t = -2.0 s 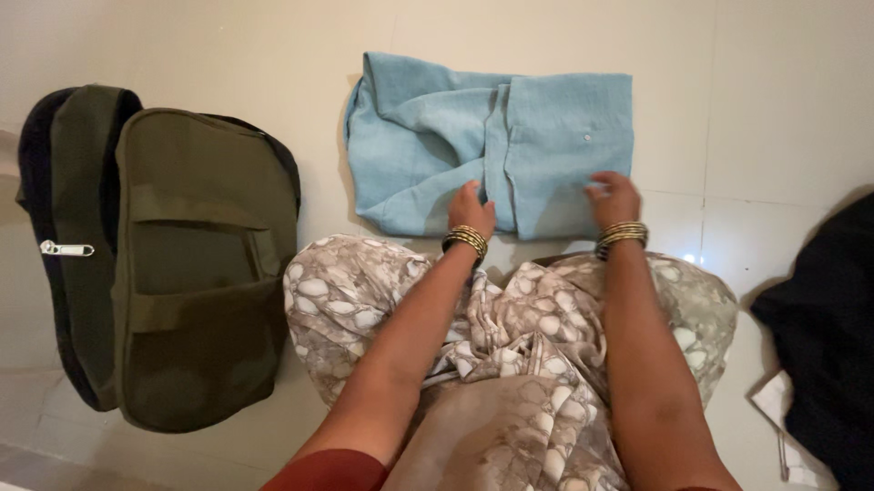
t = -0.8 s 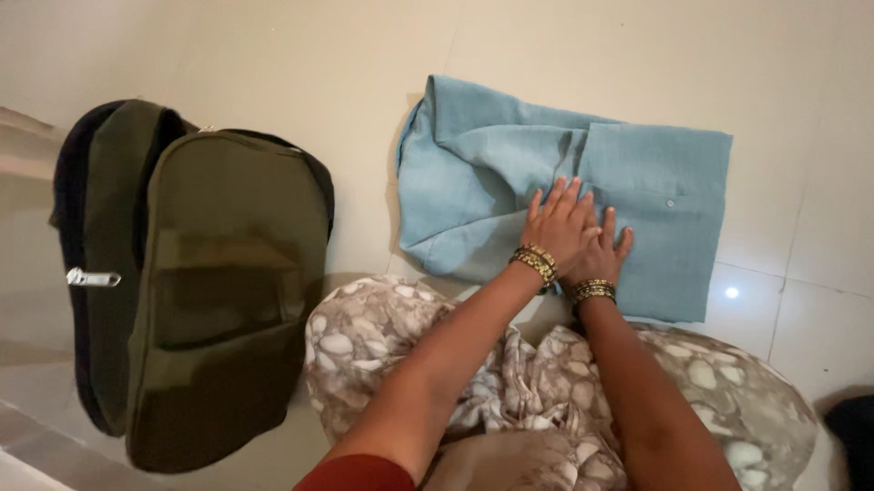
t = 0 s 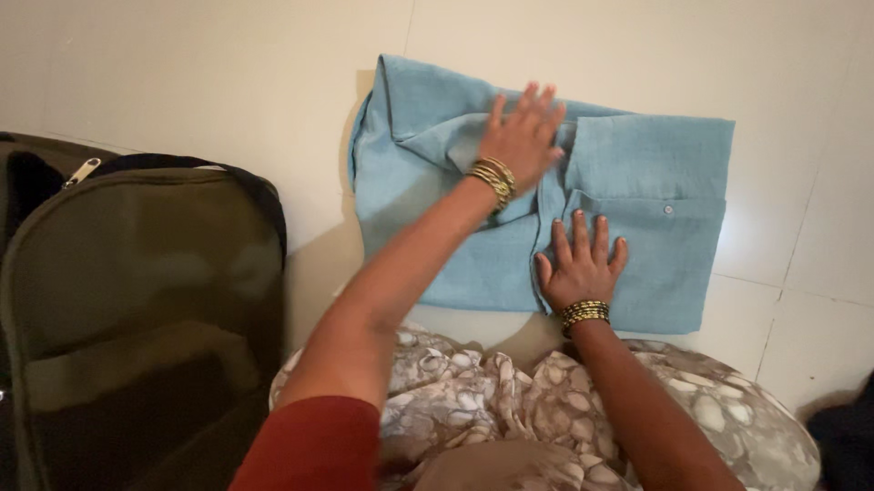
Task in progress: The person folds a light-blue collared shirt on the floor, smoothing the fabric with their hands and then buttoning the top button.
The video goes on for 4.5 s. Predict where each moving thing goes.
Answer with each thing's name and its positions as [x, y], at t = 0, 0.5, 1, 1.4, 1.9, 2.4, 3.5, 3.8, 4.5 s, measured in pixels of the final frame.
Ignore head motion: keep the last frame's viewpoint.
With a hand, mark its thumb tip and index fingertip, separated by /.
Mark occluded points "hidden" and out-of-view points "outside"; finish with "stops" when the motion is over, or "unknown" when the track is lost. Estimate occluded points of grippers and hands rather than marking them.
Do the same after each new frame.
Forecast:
light-blue collared shirt: [538, 207] [541, 210] [536, 207] [549, 206] [553, 216] [543, 211] [556, 214] [587, 229] [514, 201]
left hand: [552, 147]/[554, 100] [413, 108]/[389, 64] [518, 195]/[524, 148] [432, 145]/[424, 127] [400, 264]/[384, 259] [425, 264]/[424, 252] [454, 270]/[464, 247] [407, 206]/[396, 189] [431, 201]/[428, 194]
right hand: [541, 256]/[558, 222] [542, 259]/[558, 226] [540, 257]/[555, 224] [543, 251]/[560, 219] [552, 264]/[566, 229] [608, 247]/[618, 227] [708, 256]/[703, 237] [718, 236]/[719, 215] [456, 216]/[467, 184]

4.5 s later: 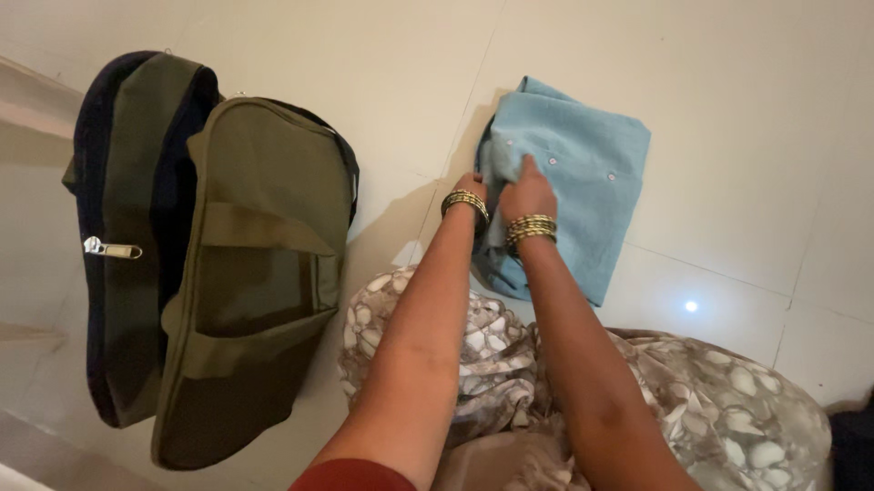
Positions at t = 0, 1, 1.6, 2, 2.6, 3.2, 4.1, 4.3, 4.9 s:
light-blue collared shirt: [564, 188] [551, 188] [564, 180] [589, 189] [609, 207] [615, 197] [622, 203] [616, 202] [613, 207]
left hand: [483, 183]/[480, 178] [488, 207]/[465, 191] [453, 165]/[447, 160] [485, 191]/[471, 170] [525, 200]/[504, 195] [547, 168]/[532, 164] [544, 167]/[531, 166] [535, 162]/[522, 159] [523, 207]/[503, 222]
right hand: [516, 186]/[528, 160] [583, 272]/[620, 248] [570, 261]/[591, 263] [619, 279]/[626, 269] [721, 246]/[715, 243] [688, 207]/[702, 230] [702, 216]/[722, 222] [717, 209]/[724, 193] [721, 248]/[714, 258]

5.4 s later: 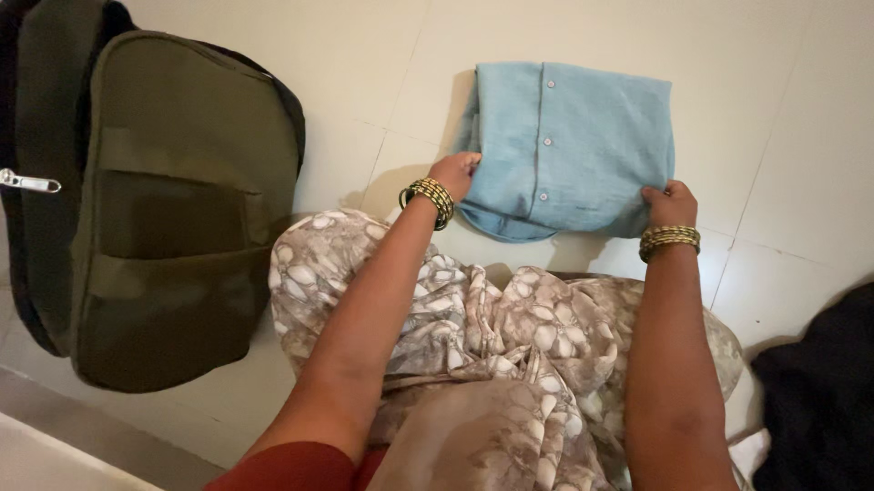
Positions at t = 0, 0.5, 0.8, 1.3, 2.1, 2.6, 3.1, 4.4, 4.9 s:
light-blue collared shirt: [568, 150] [567, 148] [565, 153] [572, 157] [571, 144] [581, 134] [578, 134] [562, 140] [566, 140]
left hand: [470, 171]/[482, 160] [478, 189]/[477, 176] [479, 192]/[474, 185] [479, 173]/[478, 176] [555, 180]/[553, 138] [556, 176]/[557, 132] [548, 164]/[554, 124] [526, 144]/[505, 103] [543, 137]/[540, 94]
right hand: [642, 190]/[653, 191] [631, 192]/[650, 201] [652, 184]/[660, 199] [661, 180]/[684, 164] [576, 143]/[608, 113] [582, 58]/[601, 34] [542, 163]/[564, 128] [595, 164]/[636, 149] [566, 154]/[588, 122]

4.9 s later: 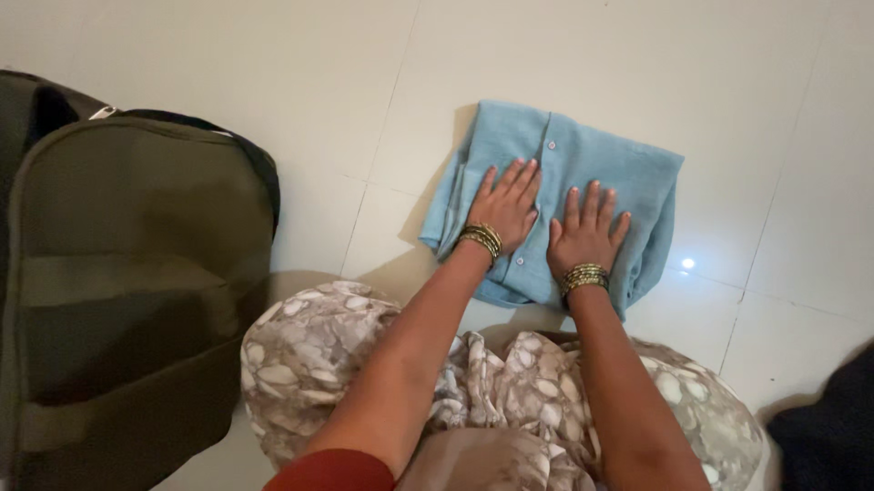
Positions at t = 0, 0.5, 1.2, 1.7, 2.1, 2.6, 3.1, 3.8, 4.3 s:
light-blue collared shirt: [553, 210] [549, 213] [559, 227] [553, 224] [560, 226] [542, 214] [544, 219] [546, 238] [537, 243]
left hand: [530, 208]/[526, 164] [524, 138]/[506, 101] [448, 155]/[442, 143] [456, 126]/[459, 121] [442, 140]/[441, 142] [424, 231]/[414, 224] [433, 248]/[426, 243] [444, 257]/[439, 256] [508, 294]/[495, 248]
right hand: [553, 222]/[575, 190] [548, 226]/[566, 194] [560, 239]/[571, 205] [557, 243]/[564, 208] [559, 240]/[569, 205] [462, 273]/[468, 239] [485, 227]/[499, 232] [570, 270]/[572, 258] [596, 279]/[615, 266]

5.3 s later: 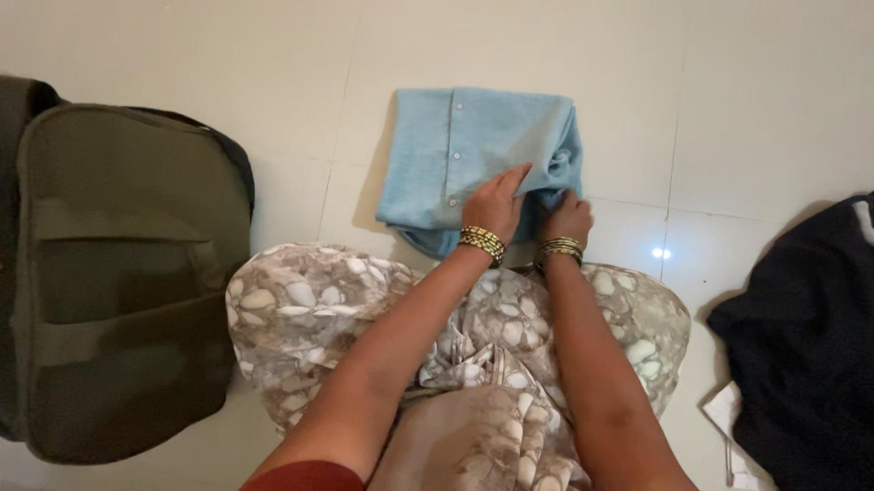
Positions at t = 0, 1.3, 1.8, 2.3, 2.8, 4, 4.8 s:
light-blue collared shirt: [481, 166] [492, 173] [495, 174] [491, 179] [488, 171] [493, 171] [503, 170]
left hand: [519, 197]/[527, 166] [420, 194]/[397, 192] [411, 195]/[410, 204] [468, 203]/[467, 185] [546, 244]/[564, 216] [529, 209]/[532, 199] [480, 216]/[474, 162]
right hand: [547, 207]/[567, 193] [565, 180]/[575, 195] [572, 192]/[579, 181] [593, 168]/[585, 174] [566, 175]/[569, 150] [556, 165]/[582, 145] [466, 186]/[477, 154]

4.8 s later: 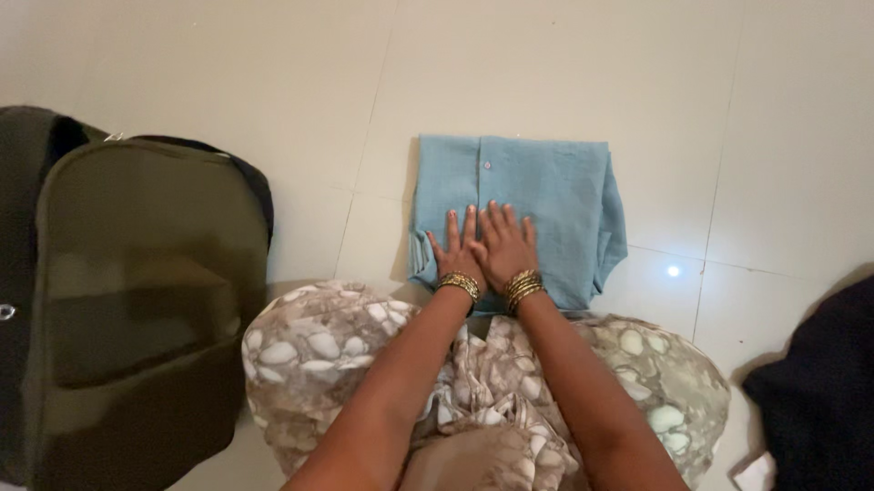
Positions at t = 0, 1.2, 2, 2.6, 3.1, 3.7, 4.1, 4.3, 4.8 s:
light-blue collared shirt: [516, 221] [516, 201] [526, 227] [524, 220] [515, 223] [485, 229] [511, 202] [508, 209] [507, 217]
left hand: [492, 267]/[486, 212] [505, 263]/[493, 206] [461, 251]/[412, 235] [459, 233]/[451, 229] [458, 237]/[467, 240] [392, 163]/[410, 171] [456, 242]/[451, 227] [460, 282]/[452, 251] [532, 201]/[517, 189]
right hand: [478, 237]/[489, 203] [507, 151]/[525, 123] [486, 317]/[502, 266] [501, 308]/[504, 260] [558, 263]/[558, 240] [514, 158]/[523, 131] [527, 291]/[533, 253] [517, 300]/[515, 263] [615, 217]/[620, 214]

